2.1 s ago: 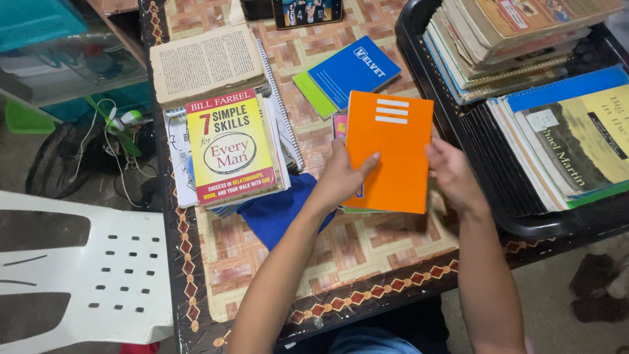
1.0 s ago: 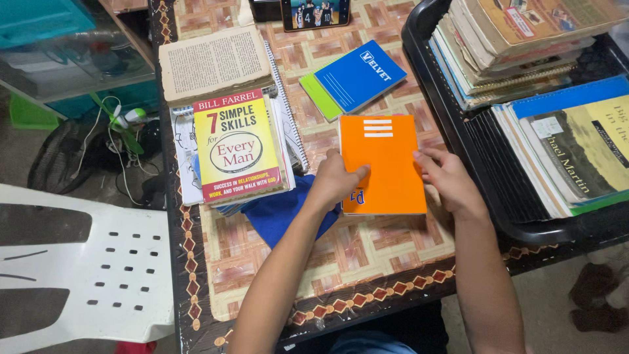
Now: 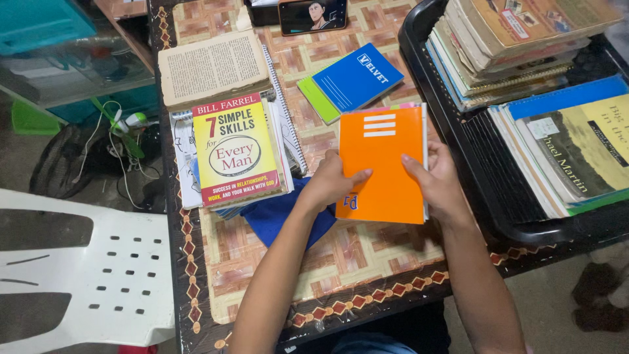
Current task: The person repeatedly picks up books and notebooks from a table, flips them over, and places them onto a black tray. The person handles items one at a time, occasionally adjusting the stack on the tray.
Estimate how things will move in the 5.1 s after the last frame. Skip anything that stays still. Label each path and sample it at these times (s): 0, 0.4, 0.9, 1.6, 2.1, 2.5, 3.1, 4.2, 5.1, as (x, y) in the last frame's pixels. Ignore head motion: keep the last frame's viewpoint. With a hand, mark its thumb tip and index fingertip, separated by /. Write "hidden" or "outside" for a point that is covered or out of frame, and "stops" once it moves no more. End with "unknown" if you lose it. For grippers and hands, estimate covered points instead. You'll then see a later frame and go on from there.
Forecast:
stack of notebooks with orange cover: (382, 165) (422, 160) (412, 162) (417, 159) (398, 170) (397, 163) (395, 167) (392, 178) (392, 178)
worn coverless book with printed text page: (213, 69) (213, 69) (213, 69) (213, 69) (213, 69) (213, 69) (213, 69) (213, 69) (220, 57)
left hand: (371, 171)/(362, 158) (404, 177)/(390, 134) (389, 181)/(364, 144) (410, 174)/(381, 153) (383, 173)/(373, 183) (375, 165)/(366, 171) (378, 178)/(359, 169) (289, 99)/(286, 97) (253, 41)/(223, 22)
right hand: (406, 157)/(418, 143) (443, 181)/(463, 144) (412, 184)/(424, 146) (428, 159)/(436, 129) (419, 170)/(416, 146) (422, 166)/(420, 143) (413, 183)/(421, 152) (363, 186)/(356, 162) (350, 169)/(347, 156)

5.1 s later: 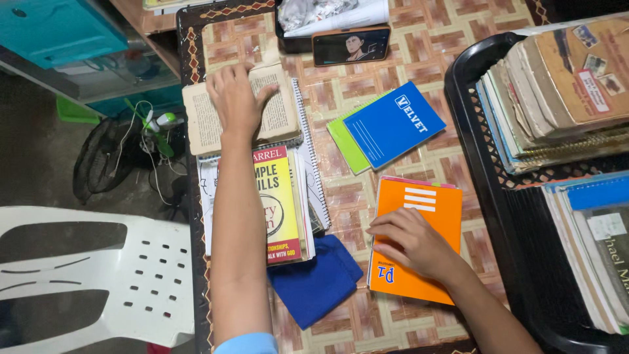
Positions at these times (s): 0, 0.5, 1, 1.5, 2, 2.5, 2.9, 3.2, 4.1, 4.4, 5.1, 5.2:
worn coverless book with printed text page: (243, 108) (388, 59) outside outside outside outside outside outside stops
worn tan book with title page: hidden (246, 121) (246, 121) (246, 121) (246, 121) (246, 121) (246, 121) (246, 121) (244, 117) (249, 118) (200, 81) (230, 91)
left hand: (279, 88)/(248, 68) (393, 71)/(342, 48) (476, 202)/(471, 184) (480, 242)/(476, 230) (477, 238)/(473, 228) (476, 239)/(472, 226) (475, 239)/(472, 227) (476, 242)/(471, 223) (255, 146)/(269, 135) (217, 131)/(189, 124) (174, 96)/(159, 84) (202, 91)/(196, 68)
right hand: (376, 249)/(375, 233) (437, 240)/(475, 182) outside outside outside outside outside (540, 259)/(549, 241) (376, 223)/(374, 199) (377, 224)/(375, 200) (378, 224)/(376, 201) (379, 223)/(378, 195)

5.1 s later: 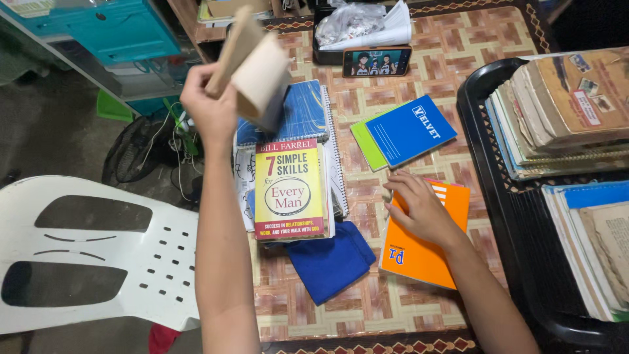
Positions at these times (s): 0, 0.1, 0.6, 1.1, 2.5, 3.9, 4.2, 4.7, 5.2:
worn tan book with title page: (251, 71) (279, 76) (424, 191) (411, 186) (406, 182) (503, 190) outside outside outside
left hand: (231, 79)/(223, 67) (262, 71)/(263, 52) (406, 153)/(395, 126) (389, 193)/(392, 178) (391, 194)/(390, 174) (384, 190)/(394, 166) (386, 192)/(397, 176) (386, 192)/(396, 180) (389, 193)/(397, 183)
right hand: (389, 206)/(389, 186) (390, 204)/(391, 180) (450, 213)/(444, 175) (434, 193)/(422, 179) (431, 188)/(426, 165) (531, 234)/(540, 201) outside outside outside

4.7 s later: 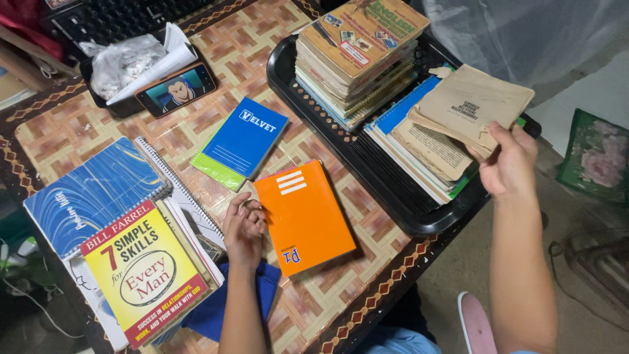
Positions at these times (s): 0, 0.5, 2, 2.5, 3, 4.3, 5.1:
worn tan book with title page: (472, 108) (464, 114) (422, 148) stops
blue swirl-patterned spiral notebook: (93, 195) (93, 195) (93, 195) (93, 195) (93, 195) (261, 167) (258, 174)
left hand: (241, 210)/(246, 194) (246, 209)/(250, 195) (246, 209)/(246, 198) (257, 211)/(257, 210) (258, 195)/(246, 188) (297, 203)/(292, 189) (224, 191)/(219, 175)
right hand: (494, 124)/(489, 112) (470, 135)/(482, 121) (458, 160)/(494, 137) (253, 210)/(243, 187) (260, 202)/(253, 187) (300, 147)/(284, 142) (323, 158)/(291, 150)

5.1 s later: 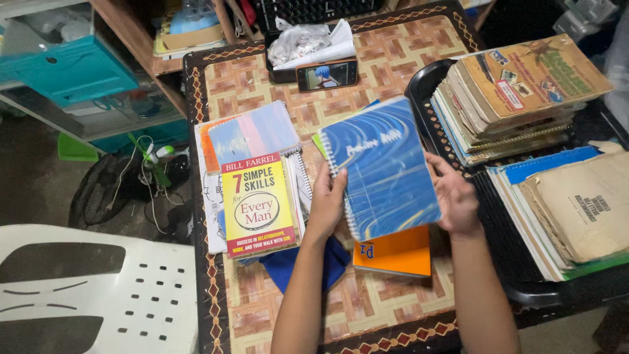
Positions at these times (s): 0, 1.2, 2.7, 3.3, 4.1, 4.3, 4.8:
blue swirl-patterned spiral notebook: (380, 169) outside outside outside outside stops
left hand: (345, 171)/(345, 155) (403, 209)/(402, 204) (590, 172)/(561, 168) (593, 171)/(565, 164) (592, 175)/(562, 172) (597, 176)/(565, 168) (598, 178)/(561, 180)
right hand: (451, 181)/(419, 161) outside outside outside outside outside outside

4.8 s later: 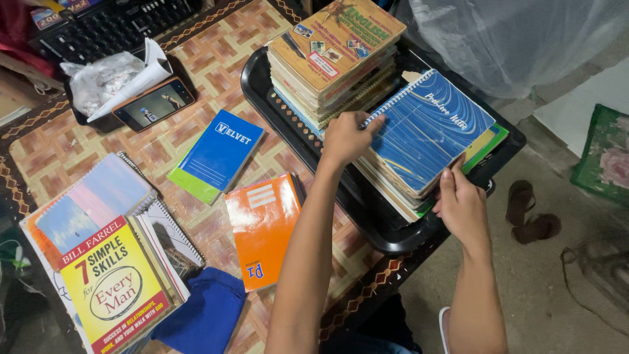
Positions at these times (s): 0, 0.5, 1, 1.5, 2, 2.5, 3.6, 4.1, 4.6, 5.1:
blue swirl-patterned spiral notebook: (429, 131) (429, 131) (429, 133) (429, 134) (427, 135) (427, 135) (397, 145) stops
pastel pink and blue spiral notebook: (93, 201) (93, 201) (93, 201) (93, 201) (93, 201) (93, 201) (93, 201) (103, 198) (115, 167) (228, 178)
left hand: (385, 117)/(370, 128) (388, 122)/(373, 119) (385, 121)/(376, 118) (380, 128)/(372, 117) (388, 169)/(367, 118) (388, 172)/(367, 122) (199, 206)/(189, 195) (155, 177)/(136, 175) (140, 170)/(126, 156) (153, 195)/(164, 185)
right hand: (446, 170)/(456, 148) (452, 173)/(452, 154) (455, 187)/(450, 157) (453, 191)/(451, 162) (452, 185)/(468, 155) (447, 182)/(466, 153) (217, 227)/(206, 213) (217, 239)/(207, 226) (232, 198)/(227, 189) (270, 171)/(257, 167)

